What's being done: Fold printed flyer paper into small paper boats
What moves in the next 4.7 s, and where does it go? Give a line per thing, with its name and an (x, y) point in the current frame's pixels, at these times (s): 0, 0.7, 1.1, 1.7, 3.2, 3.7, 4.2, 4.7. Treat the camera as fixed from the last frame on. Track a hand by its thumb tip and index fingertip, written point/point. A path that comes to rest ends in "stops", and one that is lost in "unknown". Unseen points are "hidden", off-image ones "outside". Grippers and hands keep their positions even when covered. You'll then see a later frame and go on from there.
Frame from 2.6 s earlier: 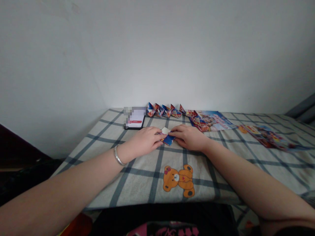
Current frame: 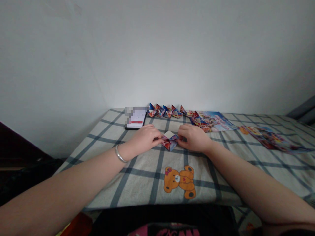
left hand: (165, 141)/(161, 142) (163, 139)/(160, 142) (163, 140)/(160, 141) (163, 140)/(160, 142) (166, 142)/(166, 136) (167, 143)/(170, 141) (165, 144)/(172, 144) (166, 145)/(170, 145)
right hand: (177, 140)/(181, 140) (176, 136)/(177, 139) (176, 136)/(177, 138) (181, 142)/(182, 142) (174, 138)/(176, 138) (174, 137)/(173, 136) (173, 138)/(174, 137) (173, 143)/(172, 145)

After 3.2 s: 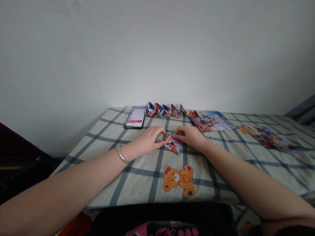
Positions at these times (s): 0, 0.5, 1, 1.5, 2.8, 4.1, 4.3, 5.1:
folded printed flyer paper: (173, 142) (173, 142) (173, 143) (173, 143) (173, 143) (169, 145) (168, 145) (166, 140)
left hand: (165, 141)/(166, 136) (167, 142)/(169, 140) (165, 143)/(171, 143) (165, 144)/(169, 144) (160, 145)/(163, 147) (164, 145)/(170, 133) (164, 148)/(165, 137) (162, 136)/(165, 130)
right hand: (173, 137)/(176, 137) (174, 136)/(173, 135) (173, 138)/(173, 136) (173, 142)/(171, 144) (190, 138)/(185, 142) (176, 139)/(178, 139) (175, 139)/(177, 138) (172, 142)/(172, 140)

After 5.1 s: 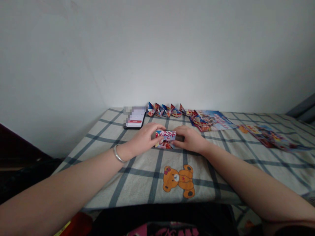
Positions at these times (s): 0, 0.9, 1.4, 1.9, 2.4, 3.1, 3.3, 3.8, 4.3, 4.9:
left hand: (162, 136)/(165, 130) (158, 139)/(164, 141) (165, 149)/(167, 144) (167, 151)/(169, 149) (165, 148)/(163, 143) (165, 146)/(165, 146) (164, 145)/(164, 145) (165, 143)/(162, 144) (163, 143)/(164, 142) (165, 143)/(167, 140)
right hand: (172, 142)/(172, 140) (178, 140)/(172, 141) (176, 140)/(168, 140) (177, 138)/(168, 138) (172, 146)/(171, 144) (171, 147)/(173, 148) (171, 146)/(172, 144) (172, 141)/(174, 140) stops

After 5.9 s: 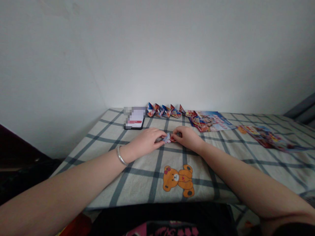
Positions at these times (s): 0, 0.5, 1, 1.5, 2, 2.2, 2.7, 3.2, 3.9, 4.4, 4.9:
left hand: (165, 142)/(166, 138) (165, 140)/(165, 137) (164, 139)/(168, 139) (163, 140)/(166, 140) (161, 141)/(167, 143) (161, 143)/(166, 145) (159, 143)/(163, 144) (155, 144)/(162, 147) (160, 140)/(161, 139) (159, 137)/(160, 138) (159, 138)/(159, 139)
right hand: (172, 136)/(173, 138) (171, 136)/(173, 137) (171, 136)/(174, 137) (171, 142)/(170, 143) (172, 141)/(169, 144) (173, 141)/(171, 144) (180, 140)/(178, 143) (183, 140)/(181, 143) (176, 139)/(176, 136) (175, 139)/(172, 130) (172, 141)/(170, 136)

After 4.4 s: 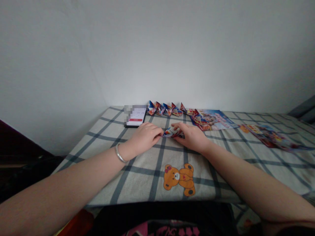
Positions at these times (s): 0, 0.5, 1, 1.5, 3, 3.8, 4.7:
right hand: (176, 137)/(173, 128) (173, 140)/(171, 135) (172, 139)/(171, 136) (171, 133)/(173, 136) (174, 133)/(174, 133) (179, 135)/(176, 134) (177, 138)/(172, 140)

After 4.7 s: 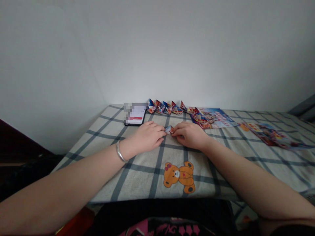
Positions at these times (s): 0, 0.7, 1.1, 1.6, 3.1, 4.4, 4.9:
left hand: (163, 139)/(165, 135) (163, 137)/(165, 135) (162, 133)/(166, 132) (165, 130)/(167, 133) (165, 134)/(171, 122) (168, 135)/(176, 125) (164, 134)/(170, 127)
right hand: (177, 136)/(172, 138) (174, 137)/(172, 136) (176, 135)/(171, 133) (171, 136)/(170, 136) (172, 134)/(173, 132) (172, 132)/(170, 129) (173, 134)/(171, 134)

